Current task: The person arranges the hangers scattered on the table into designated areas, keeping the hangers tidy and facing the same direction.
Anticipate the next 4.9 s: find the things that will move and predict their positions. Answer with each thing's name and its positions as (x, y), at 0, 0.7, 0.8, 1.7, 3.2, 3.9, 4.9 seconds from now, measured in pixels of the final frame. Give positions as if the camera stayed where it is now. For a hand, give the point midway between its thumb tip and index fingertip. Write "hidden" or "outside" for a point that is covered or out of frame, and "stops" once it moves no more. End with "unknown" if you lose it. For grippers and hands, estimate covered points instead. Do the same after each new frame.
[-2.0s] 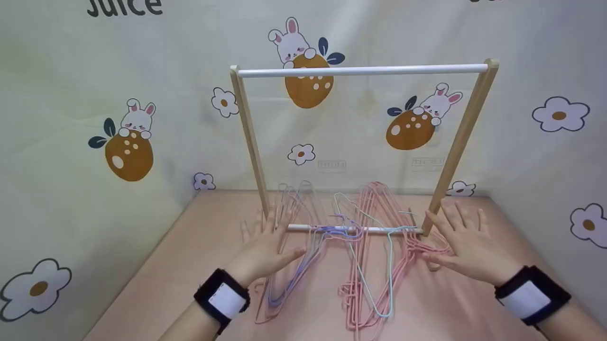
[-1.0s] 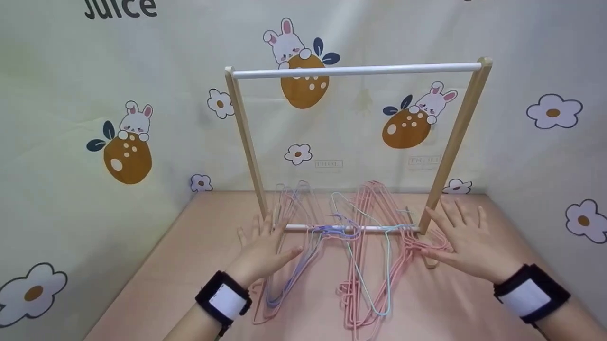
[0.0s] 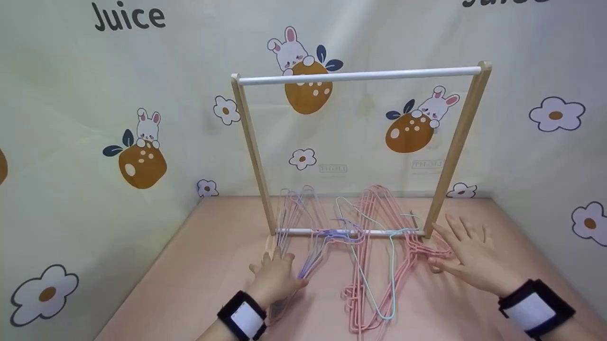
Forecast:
pink wire hanger: hidden (300, 244) (299, 243) (301, 228) (293, 166) (255, 147) (255, 159)
left hand: (298, 272) (287, 291) (287, 288) (280, 266) (272, 218) (243, 203) (243, 202)
right hand: (427, 244) (451, 192) (453, 179) (440, 168) (440, 168) stops

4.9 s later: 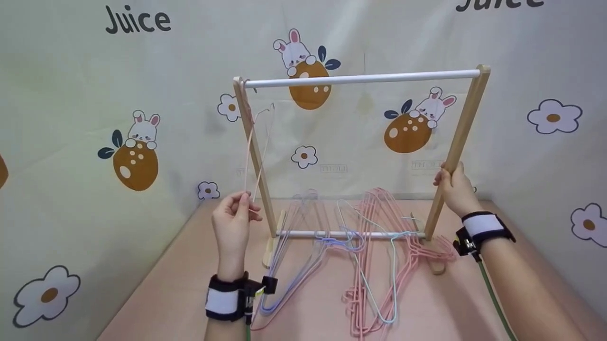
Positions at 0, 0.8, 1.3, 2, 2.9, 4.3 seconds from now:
pink wire hanger: (256, 156) (252, 163) (256, 169) (246, 173) stops
left hand: (245, 197) (239, 196) (241, 196) (306, 220) (297, 243) (290, 271)

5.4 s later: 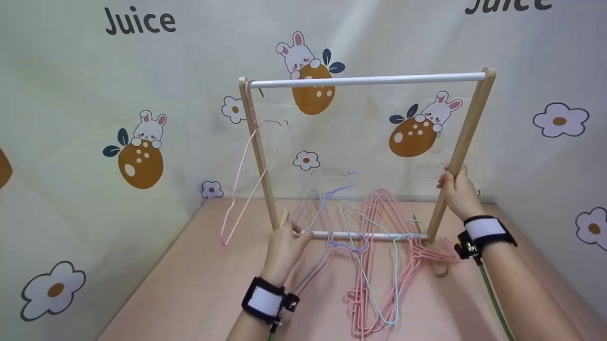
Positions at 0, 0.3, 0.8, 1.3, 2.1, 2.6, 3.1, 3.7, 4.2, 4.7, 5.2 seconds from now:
blue wire hanger: (307, 208) (310, 194) (310, 169) (295, 151) (284, 150) (281, 150) (280, 153) (279, 160) (280, 164) (279, 166) (276, 168)
left hand: (301, 236) (304, 227) (302, 209) (290, 198) (281, 181) (279, 178) (278, 180) (278, 184) (277, 190) (276, 195) (269, 194)

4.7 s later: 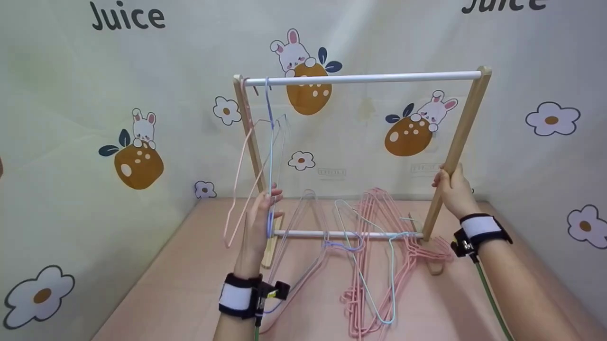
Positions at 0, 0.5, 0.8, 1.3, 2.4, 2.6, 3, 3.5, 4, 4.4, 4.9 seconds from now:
blue wire hanger: (273, 169) (271, 170) (295, 195) stops
left hand: (270, 197) (263, 196) (265, 200) (293, 234) (314, 295) (311, 296) (310, 302) (311, 295) (309, 292) (318, 299) (319, 300)
right hand: (438, 170) (438, 171) (440, 172) (451, 175) stops

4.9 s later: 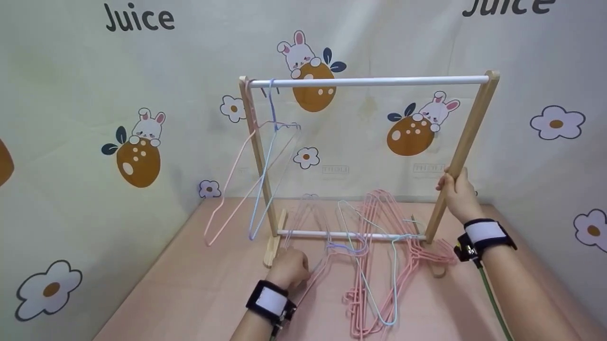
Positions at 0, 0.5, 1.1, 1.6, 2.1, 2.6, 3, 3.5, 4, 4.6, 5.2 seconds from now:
blue wire hanger: (308, 248) (307, 237) (307, 218) (307, 205) (320, 196) (334, 192) (333, 179) (302, 156) (299, 152) (298, 160) (297, 162)
left hand: (301, 280) (300, 266) (299, 239) (295, 230) (305, 225) (319, 229) (318, 222) (291, 200) (287, 186) stops

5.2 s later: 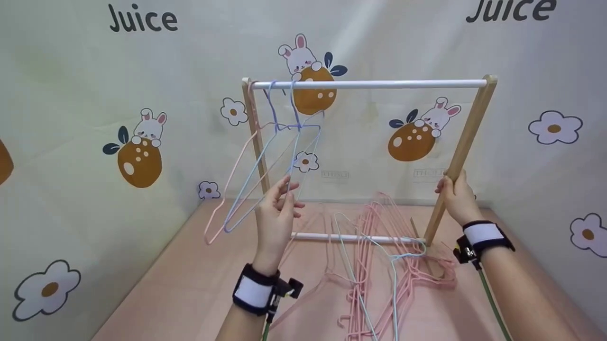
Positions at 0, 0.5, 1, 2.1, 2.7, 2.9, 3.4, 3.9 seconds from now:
blue wire hanger: (300, 161) (297, 169) (294, 169) (287, 175) stops
pink wire hanger: (303, 266) (303, 266) (303, 266) (303, 266) (303, 266) (300, 265) (303, 254) (319, 235)
left hand: (288, 188) (285, 203) (277, 207) (288, 253) (284, 287) (282, 286) (288, 272) (299, 258)

